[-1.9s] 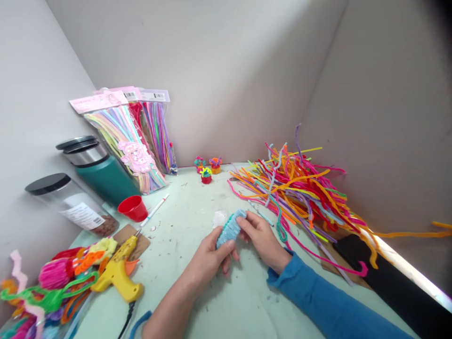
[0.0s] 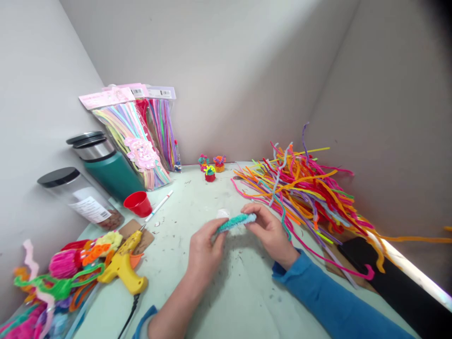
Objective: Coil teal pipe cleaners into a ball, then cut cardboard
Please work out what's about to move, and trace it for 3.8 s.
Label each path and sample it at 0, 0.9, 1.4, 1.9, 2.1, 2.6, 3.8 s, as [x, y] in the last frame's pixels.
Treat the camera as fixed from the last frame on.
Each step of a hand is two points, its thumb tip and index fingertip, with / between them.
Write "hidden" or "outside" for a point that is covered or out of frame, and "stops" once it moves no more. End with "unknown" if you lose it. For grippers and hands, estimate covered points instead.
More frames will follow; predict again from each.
teal and light blue pipe cleaner coil: [236, 222] [231, 247] [229, 255] [228, 257] [226, 257] [229, 248] [230, 257]
left hand: [227, 231]/[231, 224] [237, 232]/[234, 233] [235, 229]/[230, 234] [233, 229]/[230, 231] [228, 225]/[228, 229] [230, 233]/[230, 229] [235, 231]/[235, 241]
right hand: [247, 220]/[247, 216] [239, 230]/[237, 229] [238, 231]/[233, 227] [240, 235]/[226, 230] [240, 236]/[226, 229] [234, 232]/[228, 227] [236, 233]/[230, 233]

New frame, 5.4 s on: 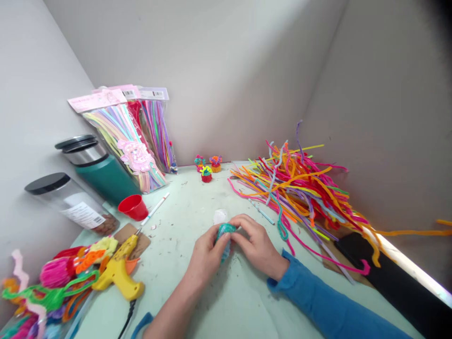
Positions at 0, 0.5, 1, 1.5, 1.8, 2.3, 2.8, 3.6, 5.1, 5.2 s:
left hand: [230, 235]/[229, 227] [233, 236]/[236, 234] [231, 233]/[234, 227] [232, 234]/[235, 231] [230, 233]/[232, 239] [231, 232]/[232, 230] [224, 226]/[230, 222] [227, 238]/[214, 206] [234, 237]/[223, 217] [230, 234]/[223, 217]
right hand: [233, 232]/[229, 230] [234, 230]/[232, 231] [235, 229]/[233, 228] [234, 230]/[233, 231] [232, 233]/[226, 231] [231, 240]/[217, 227] [234, 242]/[219, 230] [234, 239]/[224, 228] [232, 235]/[234, 235] [230, 236]/[232, 235]

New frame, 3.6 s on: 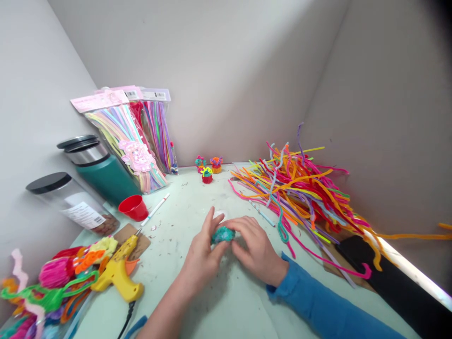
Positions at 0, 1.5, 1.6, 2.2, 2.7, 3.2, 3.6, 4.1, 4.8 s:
left hand: [228, 239]/[215, 207] [234, 239]/[224, 218] [231, 236]/[223, 219] [228, 238]/[227, 219] [228, 240]/[231, 229] [224, 241]/[229, 237] [223, 245]/[222, 228] [222, 240]/[224, 230] [222, 239]/[230, 235]
right hand: [234, 241]/[225, 229] [232, 237]/[234, 236] [231, 238]/[233, 237] [232, 240]/[229, 225] [231, 242]/[231, 231] [228, 244]/[231, 239] [227, 246]/[226, 234] [223, 246]/[224, 236] [225, 241]/[226, 234]

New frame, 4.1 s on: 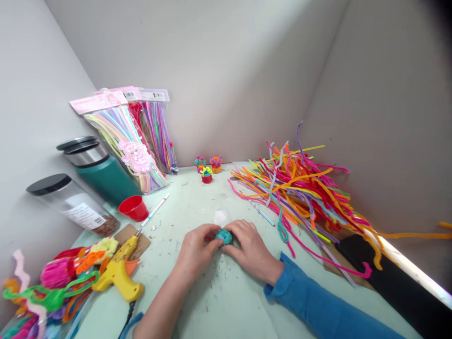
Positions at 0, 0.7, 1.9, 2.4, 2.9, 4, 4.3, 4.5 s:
red-handled scissors: hidden hidden hidden hidden hidden [328, 242] [268, 262] [231, 229]
bent yellow pipe cleaner: hidden hidden hidden hidden [299, 185] [340, 229] [272, 254] [249, 241]
pile of multicolored pipe cleaners: [299, 189] [299, 189] [299, 189] [293, 181] [286, 177] [295, 186] stops
right hand: [223, 246]/[224, 236] [224, 241]/[226, 233] [294, 252]/[287, 237] [289, 214]/[282, 208] [307, 183]/[294, 176] [353, 237]/[328, 226] [277, 257]/[266, 229] [244, 245]/[238, 218]

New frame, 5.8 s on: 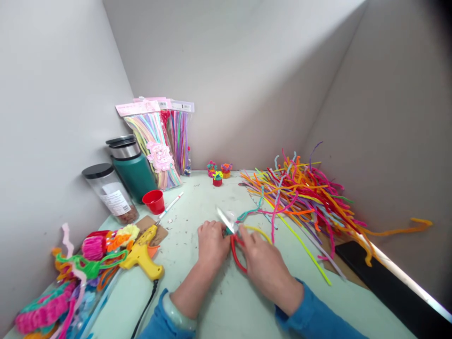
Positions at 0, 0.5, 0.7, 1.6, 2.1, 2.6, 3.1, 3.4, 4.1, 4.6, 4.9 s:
teal and light blue pipe cleaner coil: [229, 231] [231, 229] [230, 228] [232, 230] [239, 223] [242, 224] [238, 219] stops
red-handled scissors: [235, 236] [243, 220] [237, 226] [286, 217] [289, 215] stops
bent yellow pipe cleaner: [259, 232] [267, 221] [262, 225] [294, 217] [309, 213] stops
left hand: [227, 235]/[226, 234] [228, 236]/[226, 234] [228, 236]/[226, 234] [230, 236]/[226, 234] [235, 229]/[235, 215] [239, 223]/[239, 218] [239, 223]/[235, 213] [239, 227]/[235, 216] [235, 219]/[240, 218] [238, 224]/[240, 221] [242, 224]/[238, 219]
right hand: [247, 244]/[241, 224] [251, 239]/[245, 220] [249, 244]/[241, 224] [285, 218]/[285, 214] [243, 228]/[238, 216] [244, 230]/[241, 219] [242, 228]/[241, 213] [244, 229]/[242, 214] [246, 221]/[241, 217] [246, 220]/[240, 219] [244, 222]/[238, 215]

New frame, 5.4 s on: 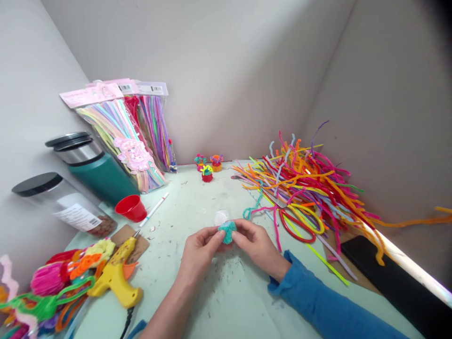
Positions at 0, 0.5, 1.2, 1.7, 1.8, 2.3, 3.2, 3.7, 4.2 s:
left hand: [227, 231]/[227, 230] [224, 230]/[226, 225] [226, 230]/[220, 230] [228, 233]/[220, 232] [228, 234]/[221, 233] [226, 232]/[223, 223] [219, 245]/[222, 228] [222, 245]/[220, 229] [218, 243]/[222, 230]
right hand: [233, 233]/[225, 226] [232, 232]/[227, 221] [233, 234]/[227, 225] [233, 236]/[224, 225] [234, 234]/[225, 225] [230, 235]/[226, 221] [223, 246]/[225, 240] [227, 243]/[224, 235] [225, 245]/[222, 234]

